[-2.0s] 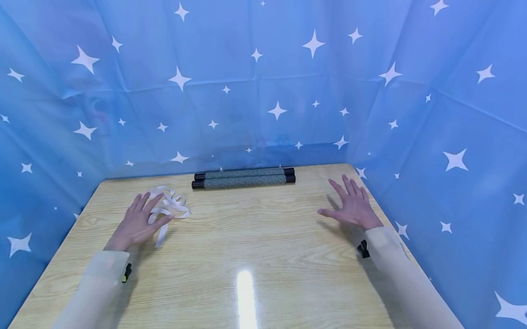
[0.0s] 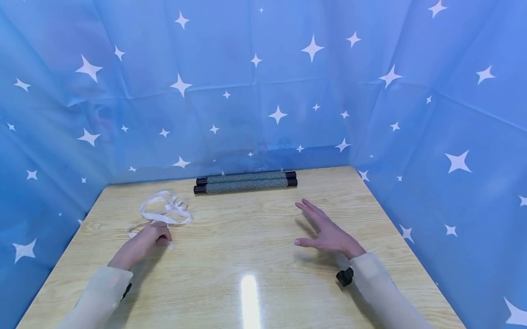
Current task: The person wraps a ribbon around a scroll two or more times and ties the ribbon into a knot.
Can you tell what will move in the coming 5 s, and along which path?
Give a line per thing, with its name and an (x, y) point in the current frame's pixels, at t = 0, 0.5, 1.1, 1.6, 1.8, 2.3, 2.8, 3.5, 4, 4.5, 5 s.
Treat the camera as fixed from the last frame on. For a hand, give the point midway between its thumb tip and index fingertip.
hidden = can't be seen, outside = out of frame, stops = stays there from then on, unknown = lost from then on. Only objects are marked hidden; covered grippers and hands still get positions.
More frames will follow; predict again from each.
white ribbon: (167, 214) (163, 216) (164, 219) (166, 221) (167, 222) (170, 222) (170, 224) (174, 223) (231, 241) (223, 240) (224, 240)
left hand: (178, 242) (198, 233) (227, 233) (247, 238) (255, 240) (267, 246) (265, 253) (247, 250) (230, 247) (209, 249) (191, 250)

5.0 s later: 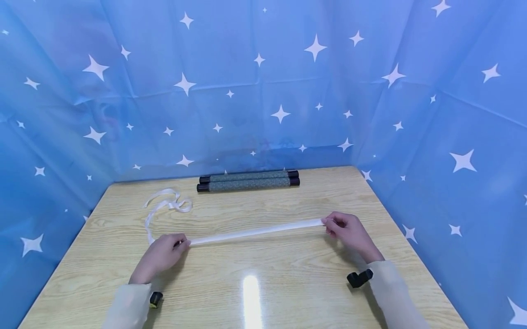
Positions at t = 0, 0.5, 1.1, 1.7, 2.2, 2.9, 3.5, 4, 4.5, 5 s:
left hand: (193, 247) (177, 248) stops
right hand: (331, 224) (343, 224) (343, 228) (343, 225) (317, 199) (273, 182) (255, 178) stops

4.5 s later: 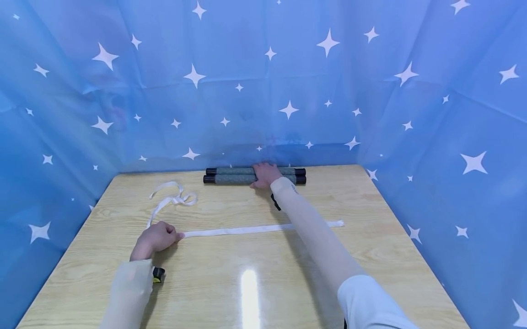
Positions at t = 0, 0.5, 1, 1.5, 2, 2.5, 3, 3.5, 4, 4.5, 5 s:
green scroll with black ends: (255, 175) (257, 172) (258, 171) (264, 186) (268, 211) (259, 235) (258, 241) stops
right hand: (257, 176) (259, 174) (267, 174) (268, 189) (268, 207) (258, 234) (256, 241) (265, 231) (290, 219) (304, 223) (305, 232)

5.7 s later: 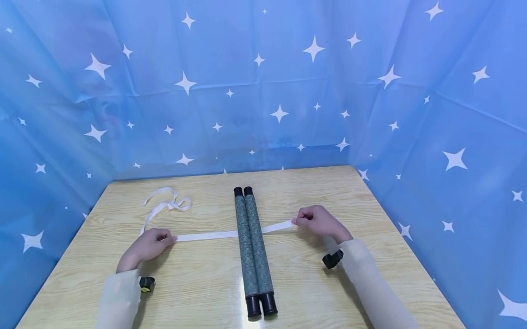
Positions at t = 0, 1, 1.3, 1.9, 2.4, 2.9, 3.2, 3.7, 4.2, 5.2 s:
left hand: (178, 242) (178, 243) (175, 242) (159, 247) (134, 252) (128, 248) (124, 247) (120, 243) (155, 231) (198, 242)
right hand: (304, 224) (331, 213) (343, 212) (368, 210) (384, 207) (388, 214) (391, 220) (387, 216) (355, 206) (307, 227)

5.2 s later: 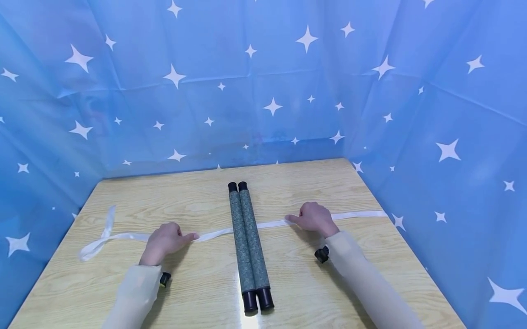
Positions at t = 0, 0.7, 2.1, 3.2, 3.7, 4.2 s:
white ribbon: (227, 231) (227, 231) (228, 228) (232, 195) (246, 196) (246, 204)
left hand: (193, 240) (193, 239) (210, 203) (242, 196) (254, 206) (252, 213)
right hand: (302, 222) (301, 220) (289, 190) (265, 184) (251, 196) (253, 213)

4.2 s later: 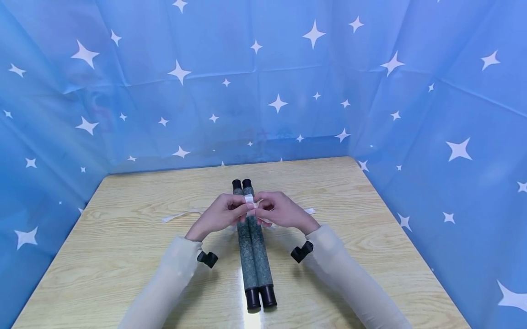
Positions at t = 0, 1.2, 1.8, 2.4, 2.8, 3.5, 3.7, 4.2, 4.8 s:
left hand: (256, 211) (249, 195) (251, 196) (252, 200) (255, 197) (253, 198) stops
right hand: (257, 211) (277, 245) (259, 204) (254, 212) (259, 211) (259, 209) (259, 209) (259, 211) (262, 214)

